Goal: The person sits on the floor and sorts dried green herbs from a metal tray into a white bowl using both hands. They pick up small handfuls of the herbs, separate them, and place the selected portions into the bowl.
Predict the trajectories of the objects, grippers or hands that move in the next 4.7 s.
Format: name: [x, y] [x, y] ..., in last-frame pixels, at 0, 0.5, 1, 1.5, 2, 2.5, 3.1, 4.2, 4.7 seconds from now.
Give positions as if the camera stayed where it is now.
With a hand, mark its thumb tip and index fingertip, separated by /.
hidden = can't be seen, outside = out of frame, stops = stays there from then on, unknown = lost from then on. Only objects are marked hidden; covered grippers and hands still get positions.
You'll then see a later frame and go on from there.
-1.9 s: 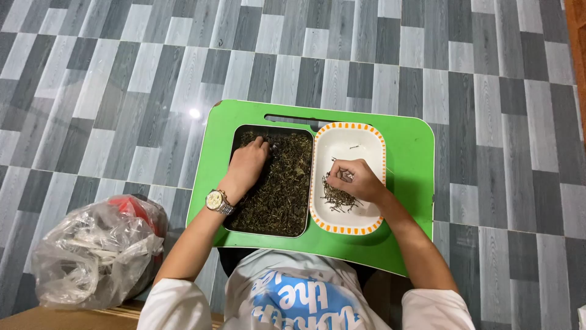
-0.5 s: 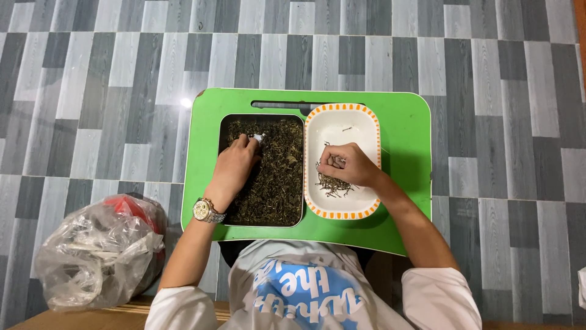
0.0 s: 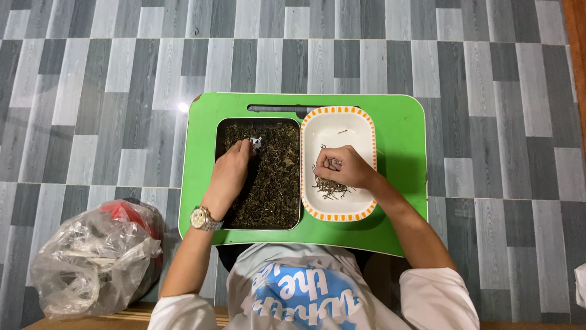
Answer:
left hand: [241, 157]/[247, 153] [296, 170]/[293, 169] [317, 172]/[311, 170] [319, 173]/[312, 172] [253, 168]/[242, 151] [239, 178]/[247, 161] [246, 166]/[238, 161] [246, 149]/[250, 145] [254, 166]/[261, 164]
right hand: [316, 172]/[322, 171] [316, 170]/[320, 171] [318, 167]/[320, 171] [320, 166]/[322, 170] [318, 164]/[334, 173] [315, 167]/[333, 176] [317, 173]/[330, 178] [313, 173]/[326, 179] [317, 172]/[324, 171]

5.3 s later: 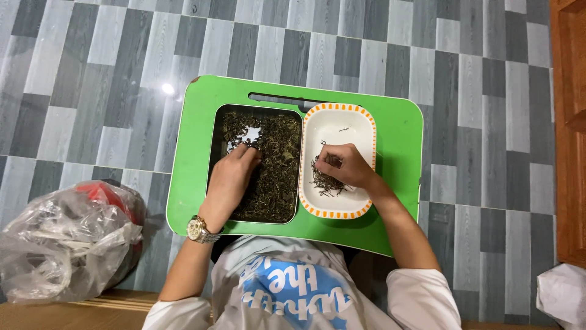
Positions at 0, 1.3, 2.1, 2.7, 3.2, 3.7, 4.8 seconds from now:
left hand: [259, 161]/[255, 161] [267, 165]/[259, 148] [264, 171]/[254, 170] [259, 185]/[247, 171] [255, 177]/[253, 170] [252, 180]/[258, 171] [259, 174]/[264, 170]

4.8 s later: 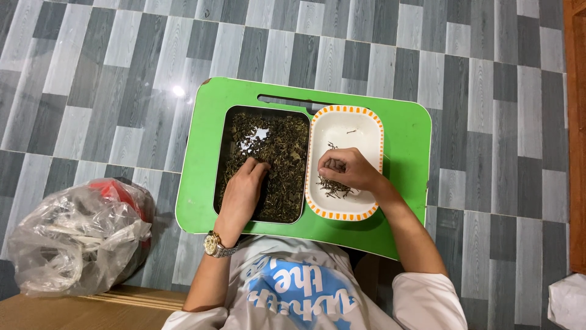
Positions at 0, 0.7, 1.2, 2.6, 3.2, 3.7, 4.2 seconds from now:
left hand: [264, 174]/[269, 171] [309, 172]/[306, 169] [310, 170]/[306, 169] [268, 146]/[277, 144] [265, 152]/[271, 145] [283, 190]/[283, 187] [271, 178]/[269, 180]
right hand: [319, 172]/[321, 172] [323, 169]/[321, 171] [321, 169]/[321, 170] [325, 166]/[328, 172] [333, 161]/[335, 167] [295, 188]/[300, 185] [315, 185]/[313, 183]

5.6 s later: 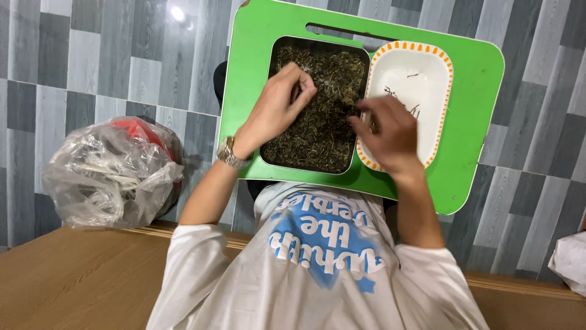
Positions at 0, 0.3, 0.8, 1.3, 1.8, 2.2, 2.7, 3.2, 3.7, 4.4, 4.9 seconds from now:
left hand: [309, 90]/[309, 93] [303, 111]/[307, 113] [296, 102]/[304, 100] [302, 105]/[303, 104] [316, 147]/[312, 148] [297, 147]/[291, 123] [302, 146]/[294, 106] [311, 145]/[295, 105] [306, 132]/[304, 103] [302, 124]/[303, 102] [307, 123]/[308, 102]
right hand: [351, 115]/[359, 106] [325, 116]/[329, 115] [403, 142]/[410, 144] [392, 143]/[396, 144] [320, 143]/[321, 143] [396, 137]/[395, 133] [331, 134]/[333, 110] [317, 131]/[316, 104] [324, 122]/[320, 97] [327, 119]/[320, 104] [328, 115]/[327, 106]

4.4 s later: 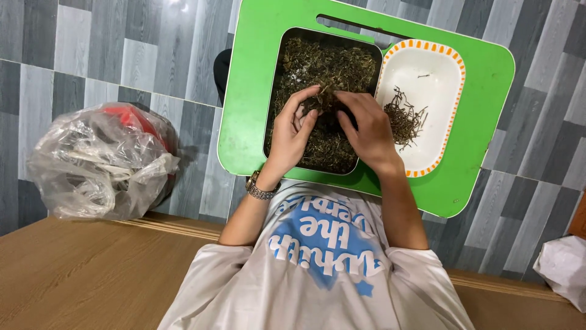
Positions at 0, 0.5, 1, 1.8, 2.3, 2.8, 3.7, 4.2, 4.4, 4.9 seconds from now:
small clump of dried green herbs: [320, 101] [324, 103] [323, 106] [313, 109] [312, 111] [310, 113] [313, 104] [308, 101] hidden hidden
left hand: [315, 113]/[318, 90] [320, 113]/[325, 90] [320, 116]/[325, 95] [315, 114]/[316, 99] [312, 112]/[316, 101] [318, 112]/[321, 102] [308, 109]/[316, 85] [314, 106]/[313, 86] [313, 105]/[321, 88] [313, 97]/[320, 89]
right hand: [341, 110]/[335, 93] [344, 106]/[343, 97] [336, 103]/[341, 88] [337, 96]/[337, 95] [346, 97]/[348, 93] [328, 107]/[328, 101] [341, 104]/[343, 103] [339, 111]/[340, 110] [355, 115]/[358, 113] [412, 129]/[413, 127]

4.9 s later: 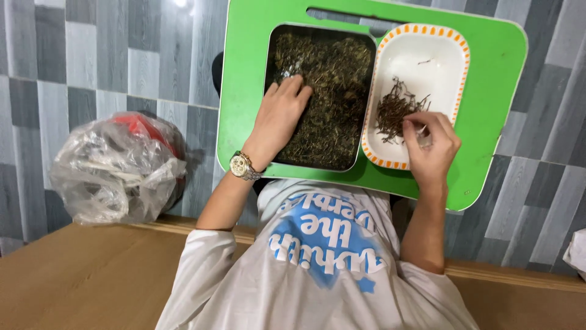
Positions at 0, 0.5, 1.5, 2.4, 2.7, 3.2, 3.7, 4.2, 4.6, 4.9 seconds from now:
left hand: [303, 100]/[309, 91] [298, 101]/[307, 96] [314, 136]/[315, 137] [311, 128]/[302, 114] [309, 128]/[303, 120] [313, 128]/[302, 126] [315, 118]/[310, 102] [315, 120]/[305, 113] [314, 116]/[306, 114] [314, 116]/[311, 115]
right hand: [407, 122]/[408, 120] [399, 124]/[403, 124] [384, 127]/[389, 123] [383, 124]/[383, 121] [395, 122]/[397, 120] [392, 120]/[400, 132] [391, 120]/[398, 126] stops

